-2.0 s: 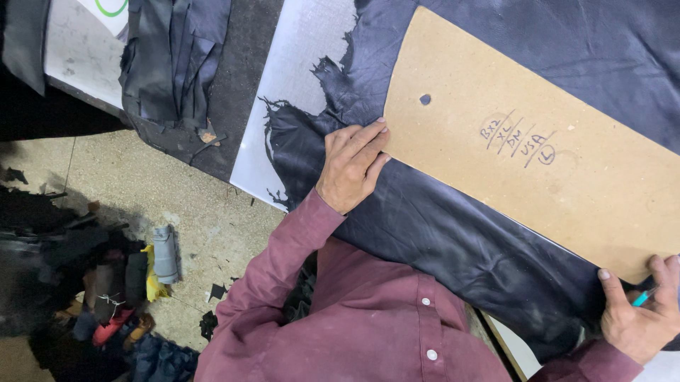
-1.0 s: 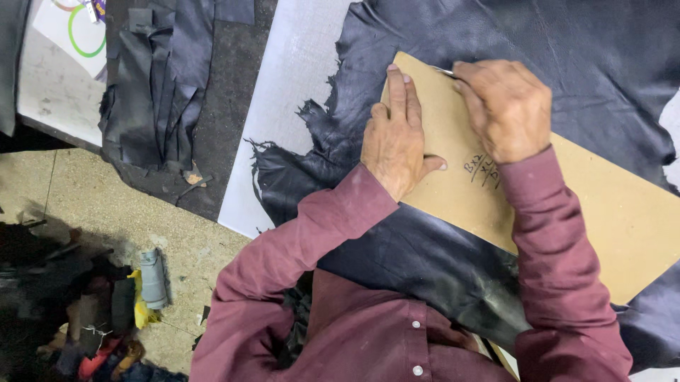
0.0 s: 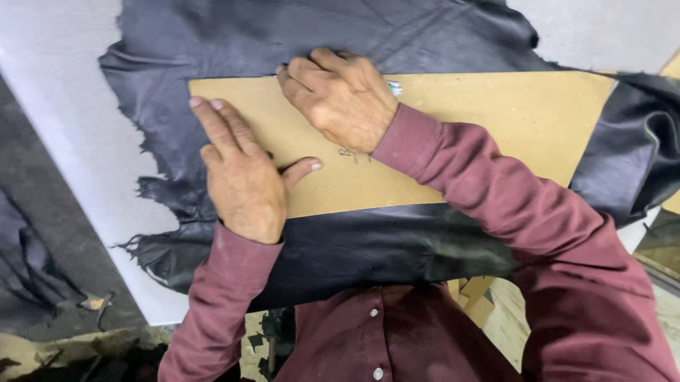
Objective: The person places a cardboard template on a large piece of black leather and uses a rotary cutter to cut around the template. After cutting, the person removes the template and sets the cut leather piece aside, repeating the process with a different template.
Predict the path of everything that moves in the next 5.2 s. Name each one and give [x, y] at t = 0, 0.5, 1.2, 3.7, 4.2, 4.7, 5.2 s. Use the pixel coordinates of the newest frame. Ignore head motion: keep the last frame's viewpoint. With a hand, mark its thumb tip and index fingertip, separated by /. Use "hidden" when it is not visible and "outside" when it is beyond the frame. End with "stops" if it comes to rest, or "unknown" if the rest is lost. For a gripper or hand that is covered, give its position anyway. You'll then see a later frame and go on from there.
teal utility knife: [391, 87] [664, 101] outside [280, 223] [362, 238] [409, 240] [492, 320]
left hand: [317, 170]/[211, 105] [290, 177]/[188, 108] [279, 157]/[174, 93] unknown
right hand: [306, 99]/[288, 69] [566, 101]/[556, 69] [652, 122]/[659, 114] [293, 248]/[281, 227] [304, 237]/[284, 216] [348, 238]/[328, 217] [493, 311]/[482, 302]

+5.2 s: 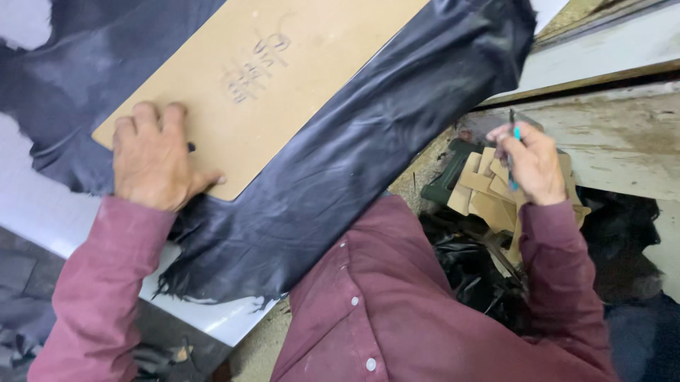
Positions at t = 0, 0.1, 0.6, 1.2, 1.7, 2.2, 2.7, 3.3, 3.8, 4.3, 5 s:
long cardboard template with handwriting: [282, 53] [282, 53] [282, 53] [282, 53] [282, 53] [282, 53] [282, 53] [282, 53] [282, 53] [282, 53] [326, 39]
teal utility knife: [514, 143] [542, 117] [557, 51] [535, 106] [342, 165] [364, 122] [368, 120] [356, 138] [354, 131] [363, 122] outside
left hand: [219, 175]/[180, 109] [215, 179]/[174, 109] [201, 195]/[156, 124] [219, 179]/[180, 116] [342, 202]/[353, 187] [369, 158]/[381, 161] [377, 151]/[386, 143] [360, 154]/[372, 159] [360, 160]/[364, 150] [347, 171]/[326, 154] [256, 169]/[193, 175]
right hand: [507, 134]/[494, 137] [534, 100]/[525, 112] [545, 21]/[538, 46] [517, 88]/[516, 89] [341, 138]/[311, 151] [363, 121]/[339, 137] [367, 111]/[341, 137] [359, 136]/[323, 155] [350, 120]/[327, 144] [365, 117]/[345, 115] outside

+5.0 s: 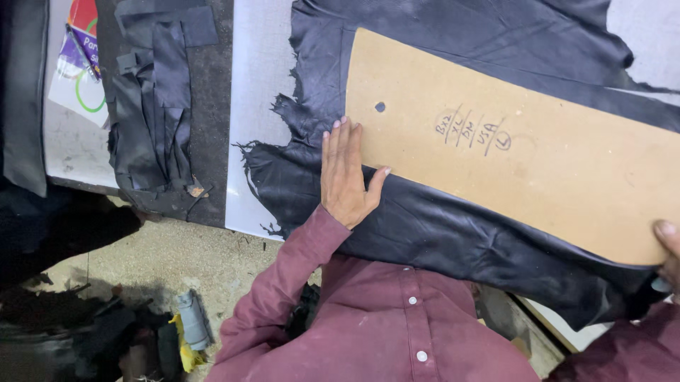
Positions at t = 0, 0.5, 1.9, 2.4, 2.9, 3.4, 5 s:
long cardboard template with handwriting: [510, 146] [659, 71] hidden hidden hidden hidden hidden
teal utility knife: [661, 284] [664, 251] hidden [487, 66] [512, 63] [394, 104] [440, 169]
large black leather hide: [467, 239] [461, 228] [457, 238] [428, 223] [437, 230] hidden hidden
cut black leather panel: hidden [496, 129] [497, 136] [478, 131] [477, 122] [493, 128] [493, 128]
left hand: [384, 169]/[354, 125] [370, 77]/[342, 23] [365, 87]/[374, 21] [350, 23]/[342, 9] unknown
right hand: [637, 236]/[653, 234] [654, 240]/[663, 242] [634, 149]/[651, 159] [462, 83]/[487, 69] [486, 81]/[504, 64] [390, 107]/[391, 100] [438, 169]/[450, 158]

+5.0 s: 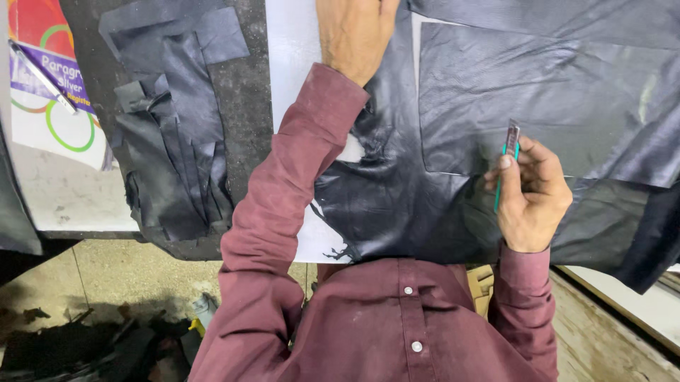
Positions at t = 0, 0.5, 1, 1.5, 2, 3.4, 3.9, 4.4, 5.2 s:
teal utility knife: [507, 159] [510, 206] [510, 208] [551, 204] [606, 113] outside hidden hidden [544, 98]
cut black leather panel: [552, 106] [552, 106] [548, 98] [486, 67] [461, 47] [387, 66] [473, 47] [473, 47] hidden
right hand: [505, 159]/[518, 145] [490, 196]/[505, 191] [488, 195]/[496, 193] [533, 185]/[546, 177] [586, 102]/[606, 108] outside unknown

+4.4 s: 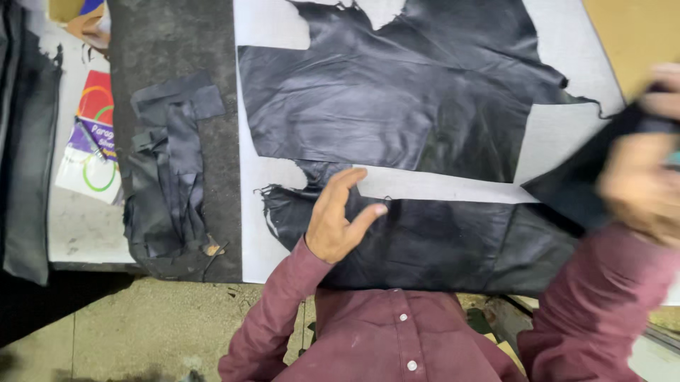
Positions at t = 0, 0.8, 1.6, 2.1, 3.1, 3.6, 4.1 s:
teal utility knife: hidden [451, 146] [540, 121] [413, 112] [534, 160] [542, 182] [577, 175]
cut black leather panel: [388, 117] hidden [381, 117] [330, 120] [452, 129] [455, 142] [458, 135]
matte dark grey leather panel: hidden [388, 114] [381, 112] [329, 117] [451, 114] [454, 127] [458, 117]
left hand: [376, 207]/[358, 172] [267, 127]/[243, 104] [271, 116]/[238, 99] [284, 119]/[249, 89] unknown

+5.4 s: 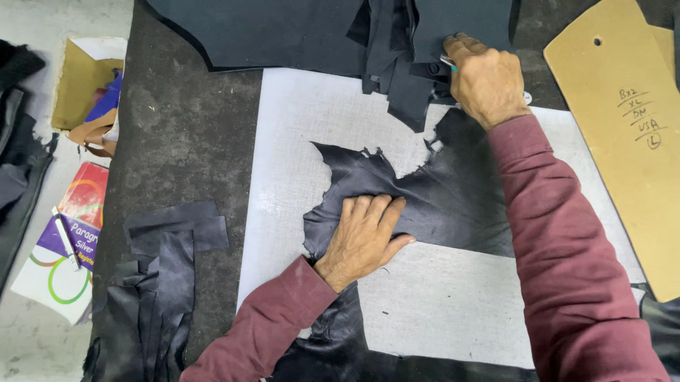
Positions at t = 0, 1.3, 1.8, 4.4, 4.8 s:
teal utility knife: [450, 65] [418, 26] outside hidden outside
large black leather hide: [446, 207] [446, 207] outside [409, 344] outside
left hand: [411, 243]/[401, 200] [413, 241]/[402, 203] [408, 226]/[395, 195] outside/[617, 381] [359, 303]/[324, 266]
right hand: [458, 65]/[450, 43] [399, 27]/outside [489, 359]/[500, 344] unknown

